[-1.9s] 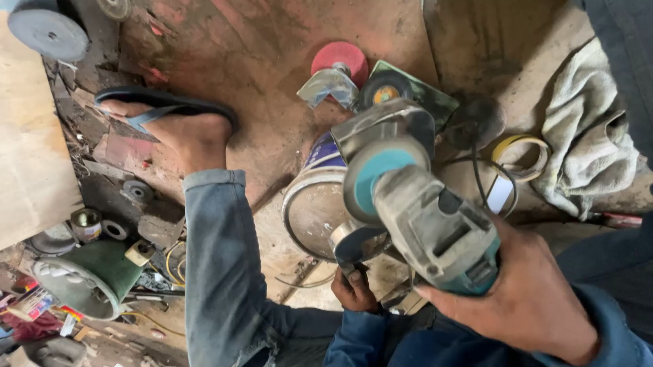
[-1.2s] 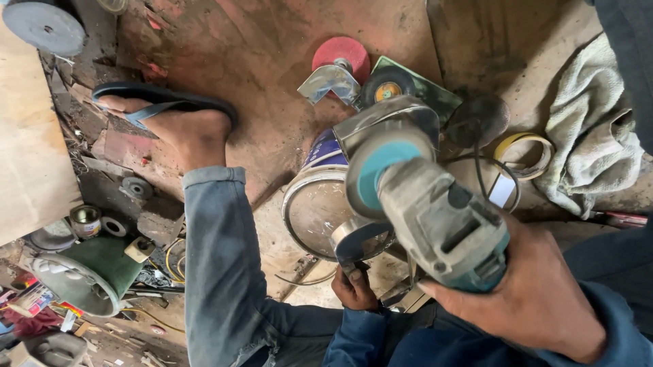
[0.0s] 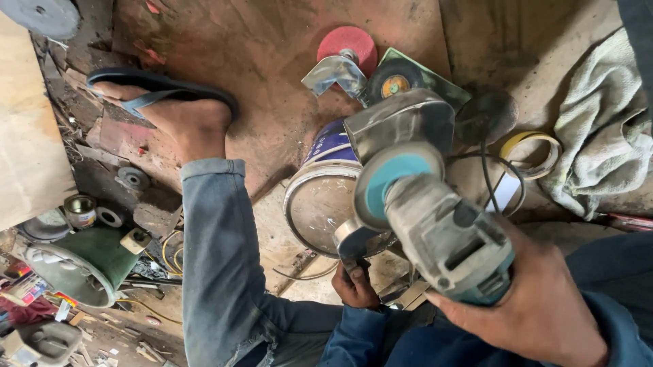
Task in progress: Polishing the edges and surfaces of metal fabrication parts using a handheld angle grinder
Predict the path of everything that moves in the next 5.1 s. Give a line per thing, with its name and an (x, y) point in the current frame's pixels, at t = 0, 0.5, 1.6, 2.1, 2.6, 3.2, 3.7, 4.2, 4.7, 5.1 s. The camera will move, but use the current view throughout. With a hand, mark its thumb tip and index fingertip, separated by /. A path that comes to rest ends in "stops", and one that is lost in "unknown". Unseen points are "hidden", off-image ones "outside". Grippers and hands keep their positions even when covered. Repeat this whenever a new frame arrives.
teal and grey angle grinder: (449, 234) (454, 229) (453, 239) (464, 239) (471, 232) (463, 220) (457, 228) (456, 236) (461, 222) (462, 227)
shiny steel frame with curved brackets: (386, 145) (385, 141) (391, 143) (402, 143) (401, 137) (370, 142) (374, 144) (382, 145) (369, 141) (370, 142)
left hand: (195, 56)/(99, 87) (190, 60)/(104, 93) (196, 60)/(101, 88) (169, 61)/(98, 87) (98, 91)/(139, 58) (191, 59)/(102, 87) (200, 52)/(102, 88) (200, 58)/(106, 84) stops
right hand: (437, 301)/(463, 206) (440, 294)/(470, 204) (442, 304)/(471, 212) (446, 303)/(485, 213) (448, 296)/(482, 222) (437, 285)/(470, 224) (438, 292)/(471, 213) (438, 297)/(466, 207) (434, 292)/(465, 235) (438, 296)/(467, 230)

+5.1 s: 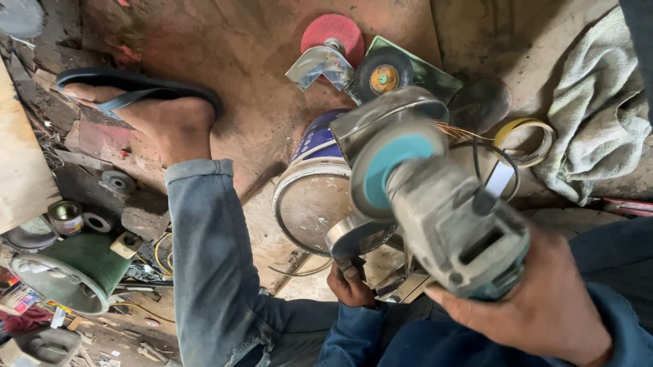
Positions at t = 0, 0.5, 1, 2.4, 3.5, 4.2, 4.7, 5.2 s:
teal and grey angle grinder: (457, 224) (458, 218) (444, 240) (441, 245) (476, 224) (476, 216) (476, 213) (475, 221)
shiny steel frame with curved brackets: (361, 137) (359, 136) (377, 143) (383, 146) (405, 126) (388, 128) (387, 125) (392, 124)
left hand: (182, 56)/(72, 86) (175, 50)/(77, 92) (165, 53)/(72, 89) (160, 54)/(74, 93) (356, 273)/(369, 261) stops
right hand: (435, 297)/(462, 228) (437, 290)/(464, 198) (430, 301)/(452, 214) (428, 304)/(450, 213) (445, 292)/(463, 249) (444, 282)/(472, 233) (442, 281)/(471, 212) (437, 287)/(478, 258)

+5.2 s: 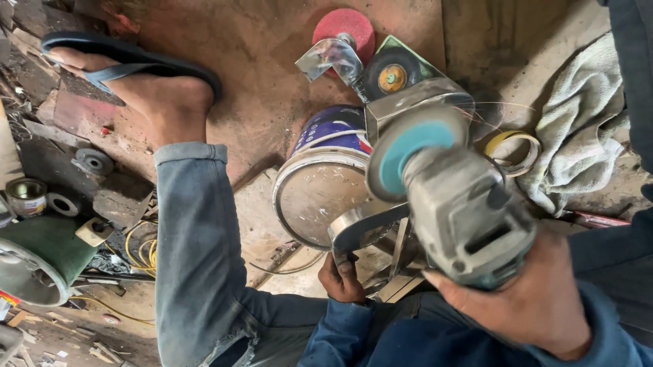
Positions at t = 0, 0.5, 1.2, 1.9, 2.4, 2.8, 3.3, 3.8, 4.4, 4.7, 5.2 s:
teal and grey angle grinder: (469, 214) (458, 229) (464, 210) (454, 225) (470, 207) (465, 211) (468, 205) (456, 223) (455, 218) (445, 228) (456, 218)
shiny steel frame with curved brackets: (388, 120) (394, 128) (360, 129) (366, 133) (354, 135) (352, 138) (351, 137) (367, 135) (362, 132) (377, 137) (369, 132)
right hand: (429, 279)/(471, 251) (430, 289)/(459, 247) (434, 277)/(459, 202) (430, 286)/(454, 218) (444, 272)/(458, 209) (437, 271)/(452, 215) (440, 271)/(450, 210) (430, 281)/(451, 232) (430, 281)/(437, 224) (425, 284)/(442, 210) (429, 277)/(437, 224)

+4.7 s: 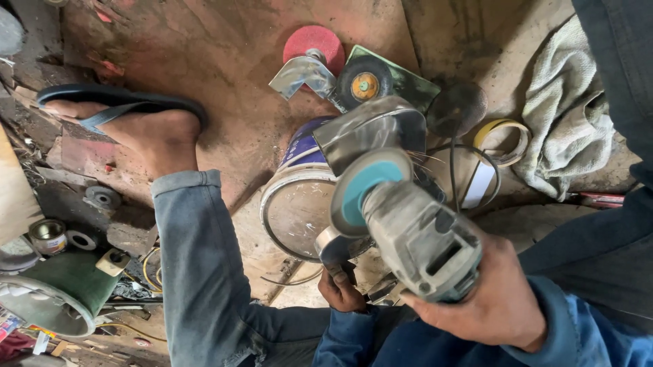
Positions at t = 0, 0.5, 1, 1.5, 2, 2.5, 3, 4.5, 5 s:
teal and grey angle grinder: (421, 236) (432, 225) (439, 252) (451, 217) (444, 214) (436, 228) (427, 243) (436, 243) (434, 235)
shiny steel frame with curved brackets: (361, 146) (353, 142) (391, 149) (379, 132) (364, 134) (362, 143) (369, 149) (383, 146) (375, 141)
left hand: (337, 276)/(353, 270) (338, 275)/(354, 267) (337, 274)/(352, 265) (339, 276)/(354, 265) (339, 275)/(352, 265) (338, 275)/(350, 261) (339, 277)/(352, 269) (340, 277)/(348, 257) (338, 277)/(351, 262)
right hand: (406, 295)/(418, 218) (410, 287)/(416, 233) (416, 310)/(439, 283) (419, 284)/(435, 245) (419, 280)/(439, 235) (419, 287)/(435, 210) (414, 300)/(438, 203) (423, 301)/(449, 214) (412, 296)/(438, 221)

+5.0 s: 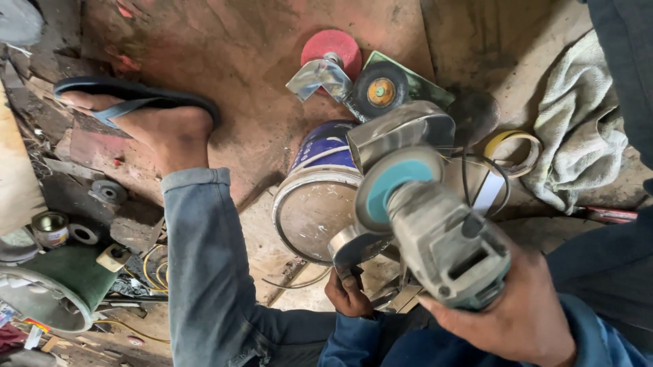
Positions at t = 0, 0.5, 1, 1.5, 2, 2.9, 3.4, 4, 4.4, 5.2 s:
teal and grey angle grinder: (449, 241) (441, 272) (582, 267) (521, 271) (516, 264) (523, 240) (529, 237) (573, 267) (590, 299) (559, 297)
shiny steel frame with curved brackets: (388, 146) (397, 157) (405, 202) (401, 206) (404, 202) (410, 200) (412, 204) (412, 226) (381, 228) (363, 201)
left hand: (346, 279)/(357, 266) (346, 280)/(359, 270) (343, 275)/(355, 264) (335, 276)/(348, 276) (338, 280)/(352, 271) (341, 277)/(352, 263) (344, 277)/(354, 265) (344, 272)/(348, 248) (315, 274)/(335, 269) (312, 266)/(310, 243)
right hand: (425, 301)/(454, 227) (426, 323)/(445, 232) (525, 302)/(560, 236) (492, 313)/(500, 249) (492, 308)/(502, 235) (551, 78)/(558, 82) outside (564, 307)/(588, 234) (577, 335)/(590, 260) (553, 333)/(548, 256)

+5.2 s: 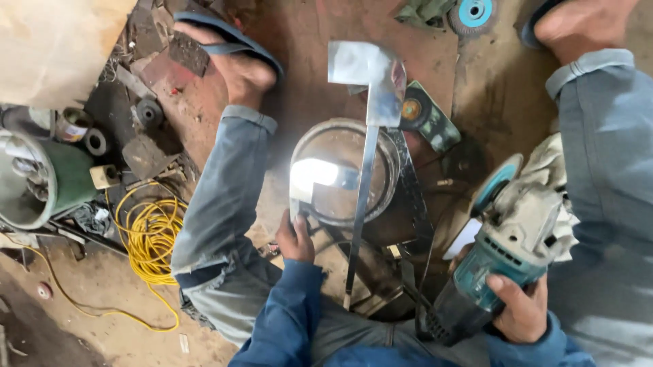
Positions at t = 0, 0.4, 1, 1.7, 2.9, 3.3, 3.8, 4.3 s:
teal and grey angle grinder: (505, 250) (505, 244) (510, 226) (508, 247) (435, 301) (471, 315) (354, 309) (350, 322)
shiny steel frame with curved brackets: (367, 168) (363, 179) (361, 183) (366, 183) (363, 194) stops
left hand: (297, 217)/(300, 208) (296, 221)/(293, 211) (297, 220)/(291, 204) (360, 287)/(324, 257) outside/(400, 312) (377, 316)/(359, 276) (393, 335)/(310, 267) (381, 323)/(321, 267)
right hand: (495, 273)/(503, 223) (490, 260)/(523, 227) (492, 239)/(493, 212) (495, 285)/(497, 239) (605, 81)/(554, 65) outside/(438, 300) (385, 348)/(400, 293) (370, 336)/(378, 281)

